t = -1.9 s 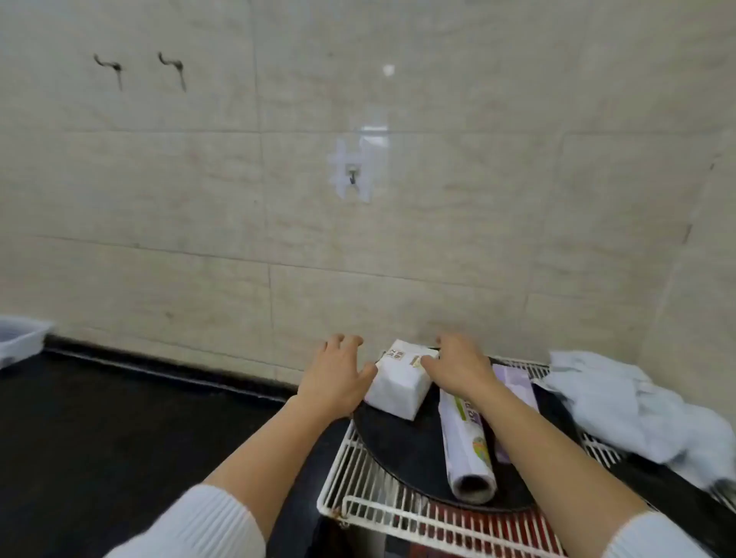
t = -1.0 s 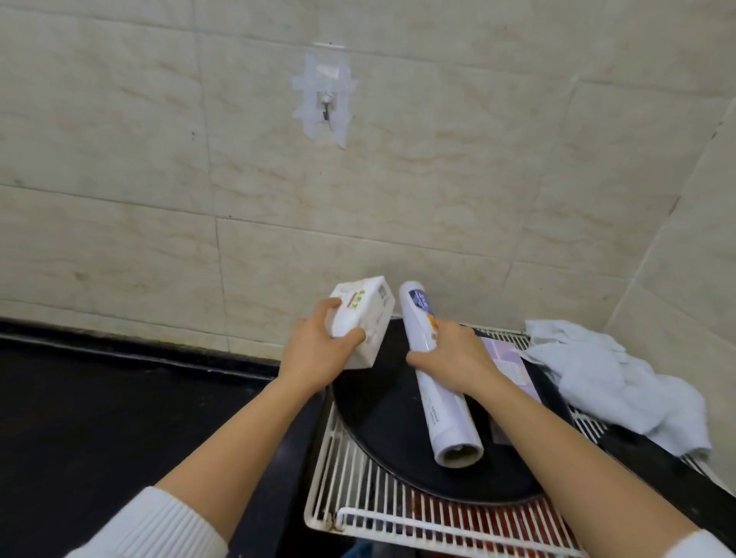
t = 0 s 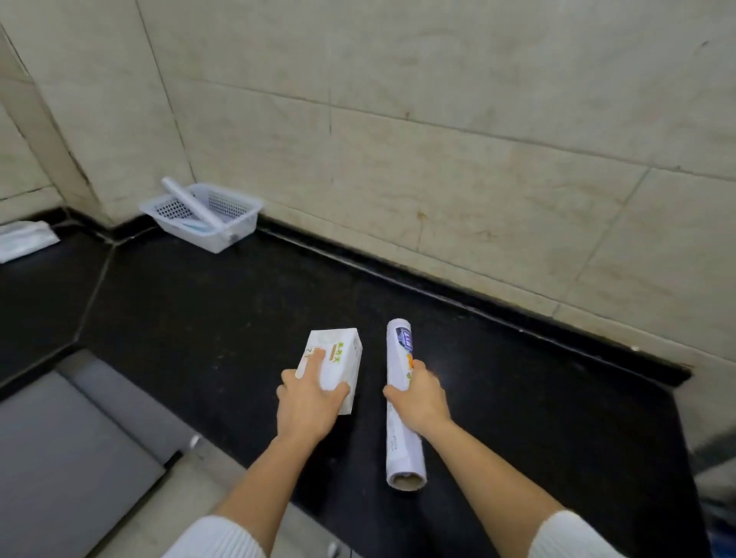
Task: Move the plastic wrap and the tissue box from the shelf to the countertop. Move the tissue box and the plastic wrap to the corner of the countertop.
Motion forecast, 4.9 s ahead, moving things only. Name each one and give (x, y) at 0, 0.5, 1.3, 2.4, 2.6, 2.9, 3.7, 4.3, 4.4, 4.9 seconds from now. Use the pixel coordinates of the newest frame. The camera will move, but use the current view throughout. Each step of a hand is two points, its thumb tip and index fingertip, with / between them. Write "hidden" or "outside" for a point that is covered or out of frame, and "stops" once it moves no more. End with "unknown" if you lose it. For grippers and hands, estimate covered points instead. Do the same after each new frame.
full white tissue pack: (332, 365) (346, 375) (343, 378) (343, 378) (343, 378) (343, 378) (343, 378) (343, 378) (345, 380) (328, 369)
thick plastic wrap roll: (403, 404) (395, 418) (394, 410) (394, 410) (394, 410) (394, 410) (394, 410) (396, 416) (396, 415) (379, 399)
purple tissue box: outside outside outside outside outside outside (491, 449) (495, 459) stops
left hand: (342, 380)/(319, 346) (359, 403)/(340, 365) (676, 380)/(646, 340) outside outside (703, 467)/(654, 427) (343, 483)/(328, 451) (340, 443)/(305, 418) (346, 416)/(312, 384) (335, 384)/(307, 339)
right hand: (386, 388)/(407, 371) (378, 405)/(408, 377) (735, 409)/outside outside outside outside (476, 485)/(502, 448) (394, 429)/(423, 394) (384, 418)/(419, 389) (359, 388)/(396, 359)

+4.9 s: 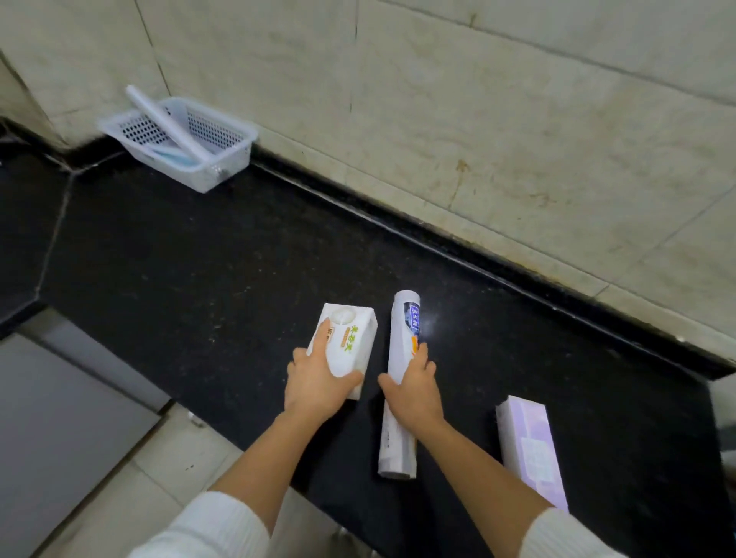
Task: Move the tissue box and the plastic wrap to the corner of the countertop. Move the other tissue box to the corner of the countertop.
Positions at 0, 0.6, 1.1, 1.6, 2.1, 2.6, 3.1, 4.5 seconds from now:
full white tissue pack: (344, 346) (120, 281) (39, 212) (7, 182) outside stops
thick plastic wrap roll: (401, 383) (192, 294) (114, 224) (101, 203) (95, 200) (92, 194) stops
purple tissue box: (532, 454) (532, 454) (532, 454) (532, 454) (532, 454) (532, 454) (532, 454) (421, 384)
left hand: (357, 370)/(323, 315) (105, 294)/(69, 247) (24, 215)/outside outside (4, 186)/outside (160, 219)/(168, 199) (328, 342)/(337, 317) (370, 381)/(357, 355)
right hand: (382, 373)/(424, 340) (160, 284)/(203, 252) (84, 218)/(119, 189) (78, 198)/(111, 173) (77, 195)/(118, 174) (189, 226)/(225, 210) (370, 372)/(414, 357) (412, 387)/(436, 337)

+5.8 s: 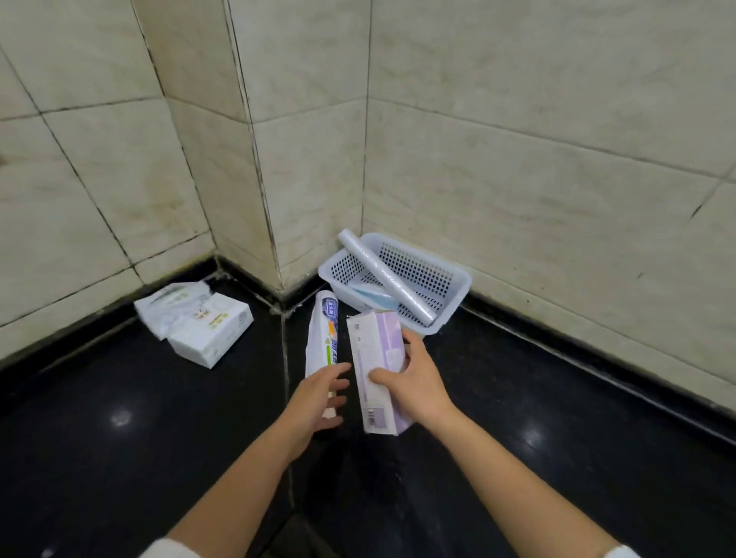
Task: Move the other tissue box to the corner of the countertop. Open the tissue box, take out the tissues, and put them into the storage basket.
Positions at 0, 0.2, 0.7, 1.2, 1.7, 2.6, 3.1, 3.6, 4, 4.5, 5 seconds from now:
purple tissue box: (378, 372) (357, 352) (353, 321) (341, 326) (346, 322) (341, 321) (343, 317) (358, 311) (374, 316) (439, 398) (432, 387)
clear-wrapped white tissues: hidden hidden hidden hidden hidden (388, 321) (392, 314) (420, 317) (463, 286) (421, 290) (397, 300)
left hand: (345, 365)/(352, 365) (340, 352)/(353, 361) (361, 370)/(353, 326) (335, 361)/(334, 315) (335, 360)/(337, 314) (328, 358)/(334, 310) (327, 347)/(331, 300) (334, 322)/(341, 293) (341, 352)/(340, 309) (390, 400)/(412, 367) (375, 318)/(371, 294)
right hand: (370, 374)/(389, 332) (357, 353)/(375, 324) (359, 325)/(370, 317) (374, 323)/(384, 310) (408, 309)/(401, 285) (367, 330)/(378, 299) (388, 317)/(390, 330) (403, 323)/(412, 292) (472, 289)/(470, 288) (433, 286)/(439, 284) (404, 295)/(413, 295)

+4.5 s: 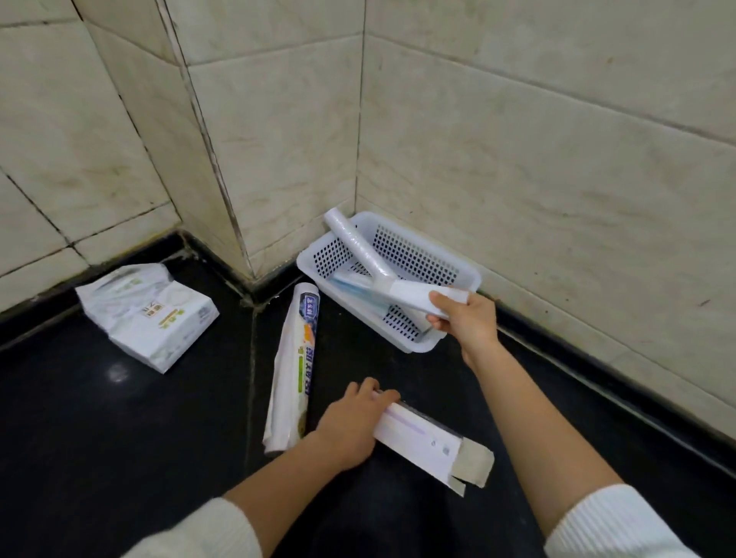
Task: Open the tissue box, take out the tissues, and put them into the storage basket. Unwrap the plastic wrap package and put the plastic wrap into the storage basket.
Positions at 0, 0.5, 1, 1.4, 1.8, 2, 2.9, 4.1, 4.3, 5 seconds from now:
thick plastic wrap roll: (292, 367) (292, 367) (292, 367) (292, 367) (296, 370) (309, 370) (323, 367) (377, 250) (381, 243) (367, 248)
printed plastic wrap sleeve: hidden hidden hidden hidden hidden hidden (290, 398) (293, 368) stops
purple tissue box: (425, 443) (419, 428) stops
clear-wrapped white tissues: (416, 298) (388, 302) (382, 321) (383, 314) stops
left hand: (368, 430)/(398, 390) (359, 325)/(356, 295) (354, 315)/(355, 292) (266, 314)/(269, 301) (269, 390)/(282, 395) (284, 389)/(295, 392) (261, 417)/(258, 416) (341, 281)/(332, 261) stops
right hand: (432, 295)/(440, 291) (397, 298)/(408, 298) (397, 311)/(406, 305) (340, 293)/(340, 292) (287, 361)/(297, 363) (292, 367)/(316, 371) (306, 375)/(325, 389) (385, 279)/(397, 268) (391, 271)/(408, 256) (372, 272)/(392, 256)

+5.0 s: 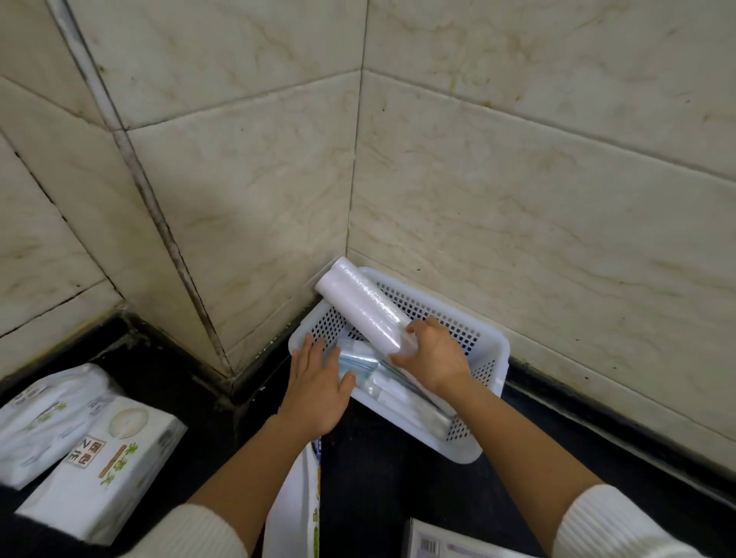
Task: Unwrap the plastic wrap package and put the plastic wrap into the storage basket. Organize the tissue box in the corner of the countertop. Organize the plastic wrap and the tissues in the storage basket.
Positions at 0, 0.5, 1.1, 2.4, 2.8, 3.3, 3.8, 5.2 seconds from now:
full white tissue pack: (106, 466) (106, 466) (115, 464) (107, 379) stops
thick plastic wrap roll: (374, 320) (394, 346) (394, 346) (394, 346) (394, 346) (377, 321) (379, 311) (408, 308)
clear-wrapped white tissues: (406, 402) (406, 402) (406, 402) (406, 402) (406, 402) (406, 402) (406, 402) (387, 396)
crumpled white tissue pack: (48, 419) (48, 419) (70, 413) (76, 339) (83, 336) stops
thin plastic wrap roll: (379, 300) (379, 300) (379, 300) (379, 300) (379, 300) (379, 300) (389, 291) (395, 327)
clear packet with blue stripe: (359, 361) (359, 361) (359, 361) (359, 361) (359, 361) (359, 361) (359, 361) (381, 363)
left hand: (349, 365)/(335, 336) (162, 424)/(161, 394) (21, 470)/(8, 442) (37, 396)/(18, 368) (253, 435)/(249, 402) (356, 370)/(349, 349) (362, 368)/(353, 333) (357, 381)/(374, 337)
right hand: (386, 353)/(405, 326) (220, 411)/(233, 399) (118, 508)/(120, 443) (131, 397)/(145, 367) (310, 411)/(318, 386) (405, 363)/(417, 337) (396, 357)/(412, 340) (405, 421)/(409, 374)

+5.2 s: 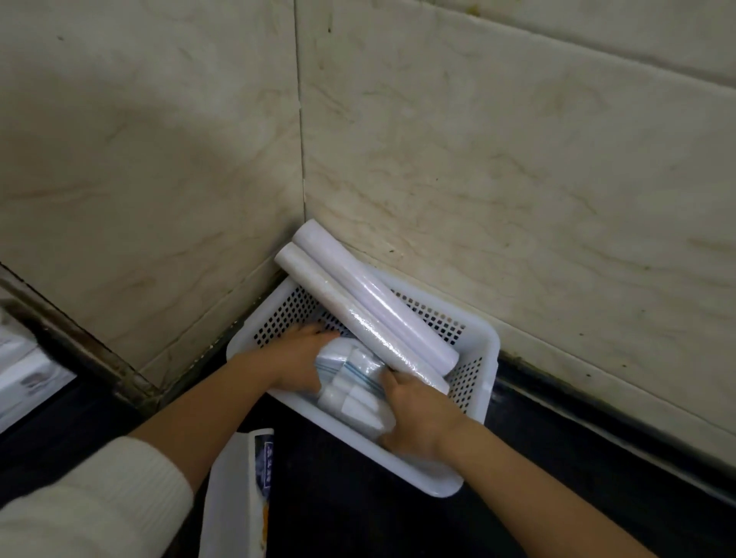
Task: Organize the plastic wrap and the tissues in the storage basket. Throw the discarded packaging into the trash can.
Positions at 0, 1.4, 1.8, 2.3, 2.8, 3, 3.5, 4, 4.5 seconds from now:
printed plastic wrap sleeve: (238, 495) (238, 495) (238, 495) outside outside outside hidden hidden hidden
clear-wrapped white tissues: (357, 403) (343, 386) (346, 392) (347, 412) (347, 412) (347, 412) hidden hidden hidden
clear packet with blue stripe: (347, 366) (302, 365) (319, 363) (344, 427) hidden hidden hidden hidden hidden
left hand: (319, 387)/(342, 331) (276, 347)/(297, 328) (290, 364)/(298, 363) outside/(246, 493) outside outside unknown
right hand: (375, 436)/(382, 376) (298, 382)/(322, 376) (328, 393)/(339, 361) (398, 541)/(411, 493) outside outside unknown

